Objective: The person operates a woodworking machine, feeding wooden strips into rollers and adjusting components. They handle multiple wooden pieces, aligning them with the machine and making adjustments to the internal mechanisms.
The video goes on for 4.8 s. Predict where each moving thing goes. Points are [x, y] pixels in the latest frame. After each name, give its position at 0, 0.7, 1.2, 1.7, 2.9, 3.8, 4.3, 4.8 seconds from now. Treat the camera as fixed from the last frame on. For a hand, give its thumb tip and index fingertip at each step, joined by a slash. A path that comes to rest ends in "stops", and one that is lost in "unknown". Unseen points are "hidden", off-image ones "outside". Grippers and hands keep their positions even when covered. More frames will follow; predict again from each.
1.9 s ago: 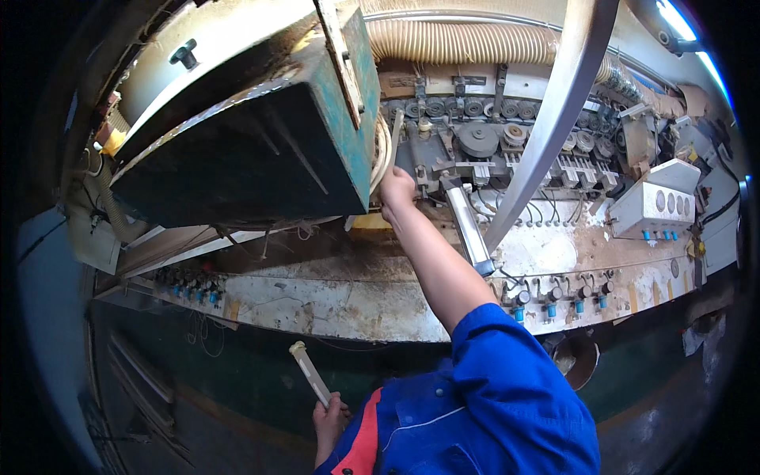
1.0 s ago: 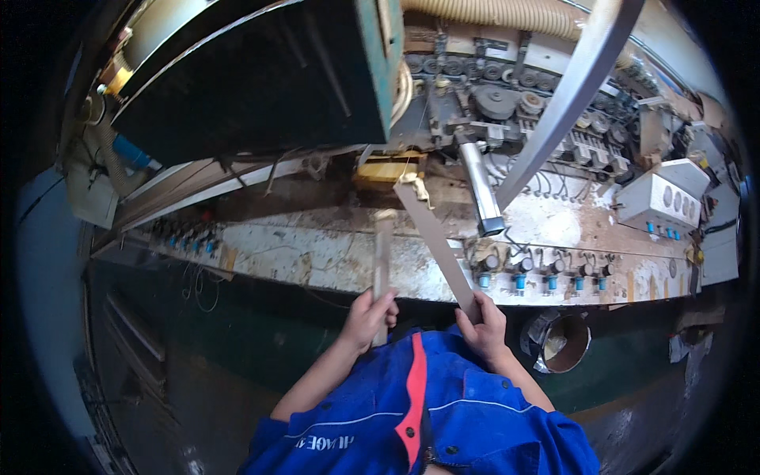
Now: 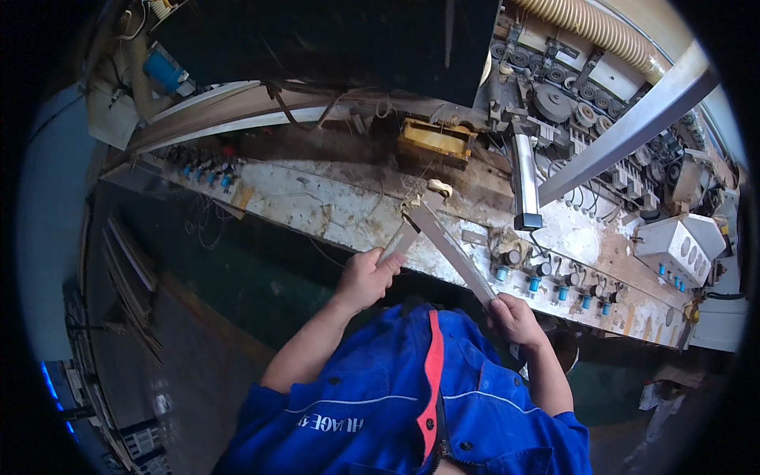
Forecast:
long wooden strip: [457, 261] [491, 253] [438, 267] [471, 161] [478, 83] [476, 84] [502, 136] [589, 283]
short glue-covered wooden strip: [403, 240] [348, 223] [355, 241] [322, 270] [312, 281] [318, 287] [334, 286] [382, 283]
left hand: [400, 254]/[395, 270] [348, 236]/[350, 259] [346, 248]/[360, 263] [317, 272]/[330, 284] [308, 283]/[324, 293] [317, 290]/[330, 299] [333, 289]/[347, 300] [379, 284]/[390, 296]
right hand: [494, 299]/[492, 313] [517, 307]/[518, 296] [477, 306]/[480, 296] [464, 180]/[462, 177] [478, 88]/[472, 90] [473, 101]/[480, 94] [493, 171]/[506, 150] [607, 326]/[603, 313]

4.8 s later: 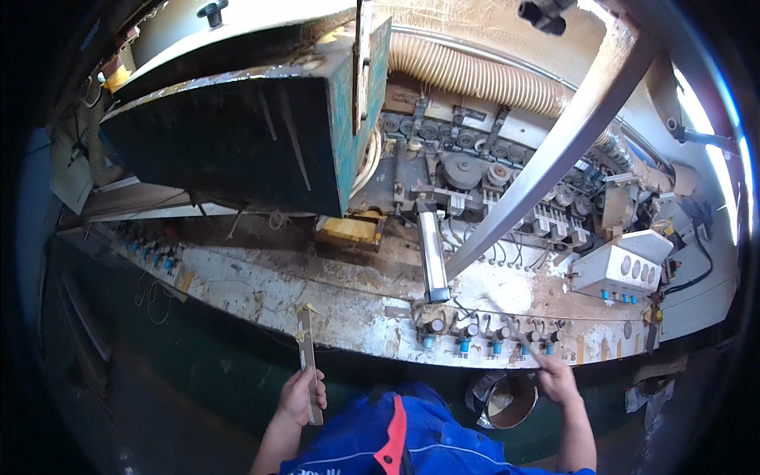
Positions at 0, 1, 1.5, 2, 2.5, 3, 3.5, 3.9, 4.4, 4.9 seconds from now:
long wooden strip: [518, 336] [437, 121] [430, 123] [425, 127] [436, 130] [435, 131] [443, 139] [442, 147] [464, 151] [557, 273]
short glue-covered wooden strip: [309, 363] [349, 405] [352, 399] [354, 404] [356, 397] [352, 397] [356, 396] [359, 397] [360, 391] [389, 368]
left hand: [306, 365]/[317, 374] [350, 409]/[364, 408] [354, 403]/[368, 402] [356, 407]/[370, 405] [358, 401]/[373, 400] [353, 400]/[368, 399] [357, 400]/[371, 400] [359, 401]/[374, 400] [362, 395]/[376, 395] [396, 375]/[403, 375]
right hand: [545, 371]/[539, 360] [461, 108]/[459, 110] [444, 108]/[444, 109] [441, 117]/[442, 118] [453, 121]/[448, 121] [449, 125]/[450, 131] [456, 135]/[455, 142] [453, 145]/[450, 152] [488, 170]/[484, 169] [556, 315]/[561, 314]

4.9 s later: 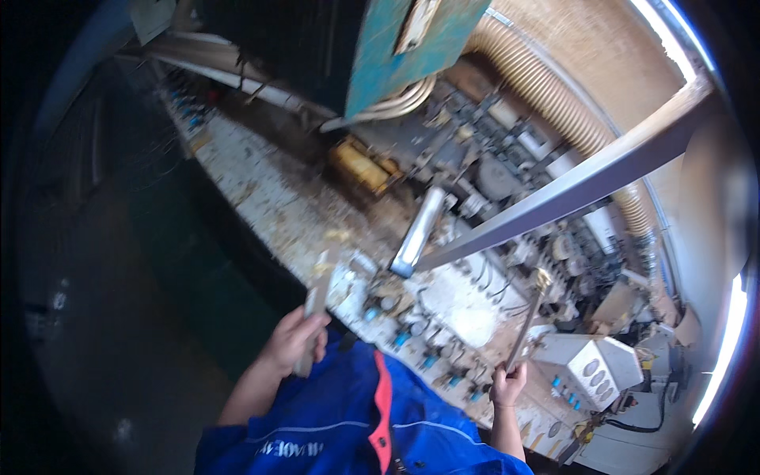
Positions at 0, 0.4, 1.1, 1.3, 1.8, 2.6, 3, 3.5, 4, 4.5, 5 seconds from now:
long wooden strip: [526, 327] [418, 302] [404, 306] [409, 310] [430, 318] [392, 326] [531, 298] [496, 129] [469, 112] [461, 112] [462, 111]
short glue-covered wooden strip: [316, 306] [355, 302] [340, 316] [344, 319] [301, 292] [342, 321] [287, 297] [285, 292] [276, 305] [284, 312] [278, 320]
left hand: [318, 316]/[325, 321] [351, 318]/[361, 322] [331, 338]/[343, 345] [331, 339]/[345, 346] [297, 302]/[314, 309] [331, 337]/[342, 343] [283, 304]/[297, 311] [283, 301]/[294, 306] [275, 316]/[288, 319] [285, 323]/[297, 325] [279, 331]/[292, 332]
right hand: [502, 365]/[508, 367] [436, 349]/[455, 325] [427, 342]/[431, 320] [432, 343]/[436, 321] [455, 357]/[461, 335] [424, 347]/[430, 356] [524, 330]/[521, 333] [516, 147]/[513, 137] [498, 124]/[496, 123] [491, 127]/[487, 128] [492, 119]/[489, 121]

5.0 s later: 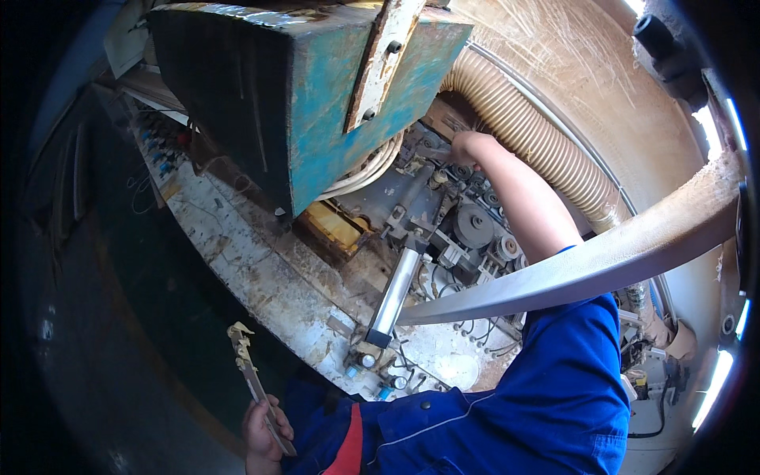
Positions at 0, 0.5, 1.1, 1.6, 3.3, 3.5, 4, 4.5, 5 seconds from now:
long wooden strip: [436, 154] [455, 159] [477, 178] [533, 351] [437, 403] [439, 383] [427, 379] [456, 388] [446, 373]
short glue-covered wooden strip: [258, 391] [261, 386] [260, 380] [286, 375] [452, 410] [469, 400] [524, 356] hidden hidden
left hand: [260, 401]/[273, 401] [264, 398]/[276, 399] [262, 392]/[275, 394] [286, 385]/[297, 389] [431, 425]/[437, 411] [439, 406]/[438, 395] [425, 411]/[423, 396] [448, 417]/[454, 394] [372, 286]/[370, 282]
right hand: [469, 161]/[466, 163] [483, 166]/[487, 167] [491, 202]/[490, 183] [517, 373]/[517, 359] [426, 430]/[437, 420] [468, 408]/[472, 403] [541, 357]/[539, 355] [460, 395]/[449, 384] [447, 372]/[449, 372]

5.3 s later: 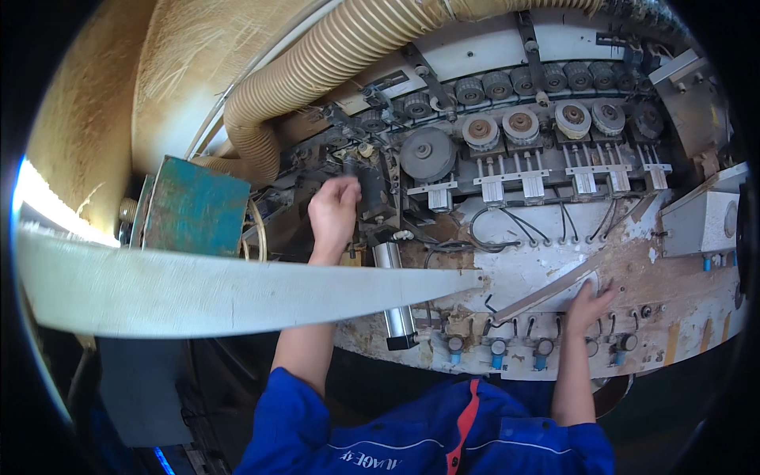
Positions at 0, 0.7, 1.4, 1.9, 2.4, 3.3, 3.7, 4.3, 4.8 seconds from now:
left hand: [354, 186]/[353, 184] [368, 157]/[362, 152] [364, 169]/[358, 150] [353, 162]/[354, 164] [356, 156]/[356, 161] [349, 158]/[353, 161] [360, 161]/[357, 158] [364, 158]/[363, 157] [363, 176]/[360, 166]
right hand: [589, 282]/[613, 280] [606, 288]/[619, 287] [606, 286]/[620, 285] [605, 284]/[619, 284] stops

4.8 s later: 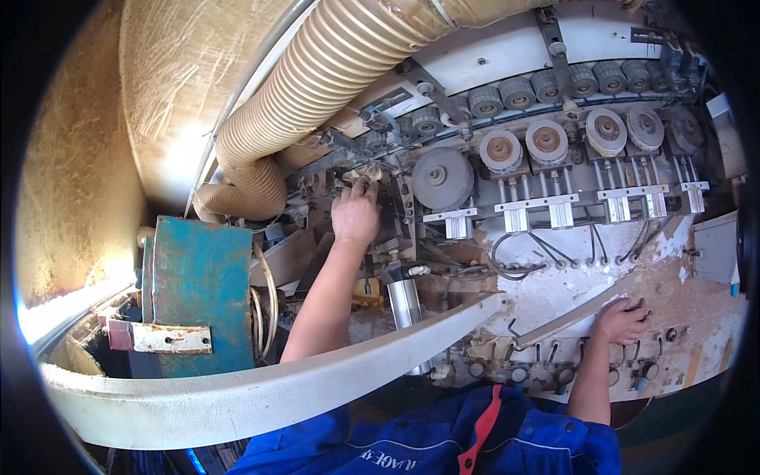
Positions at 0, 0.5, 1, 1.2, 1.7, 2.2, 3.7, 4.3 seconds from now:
left hand: [376, 201]/[372, 190] [384, 178]/[361, 178] [379, 181]/[364, 176] [377, 183]/[363, 176] [369, 181]/[364, 178] [352, 170]/[349, 173] [494, 436]/[496, 418] [474, 474]/[468, 438]
right hand: [630, 300]/[646, 302] [630, 300]/[646, 302] [630, 300]/[646, 303] [630, 299]/[646, 304] [630, 299]/[646, 303] [629, 298]/[645, 304] [500, 383]/[483, 396] [478, 394]/[462, 401]

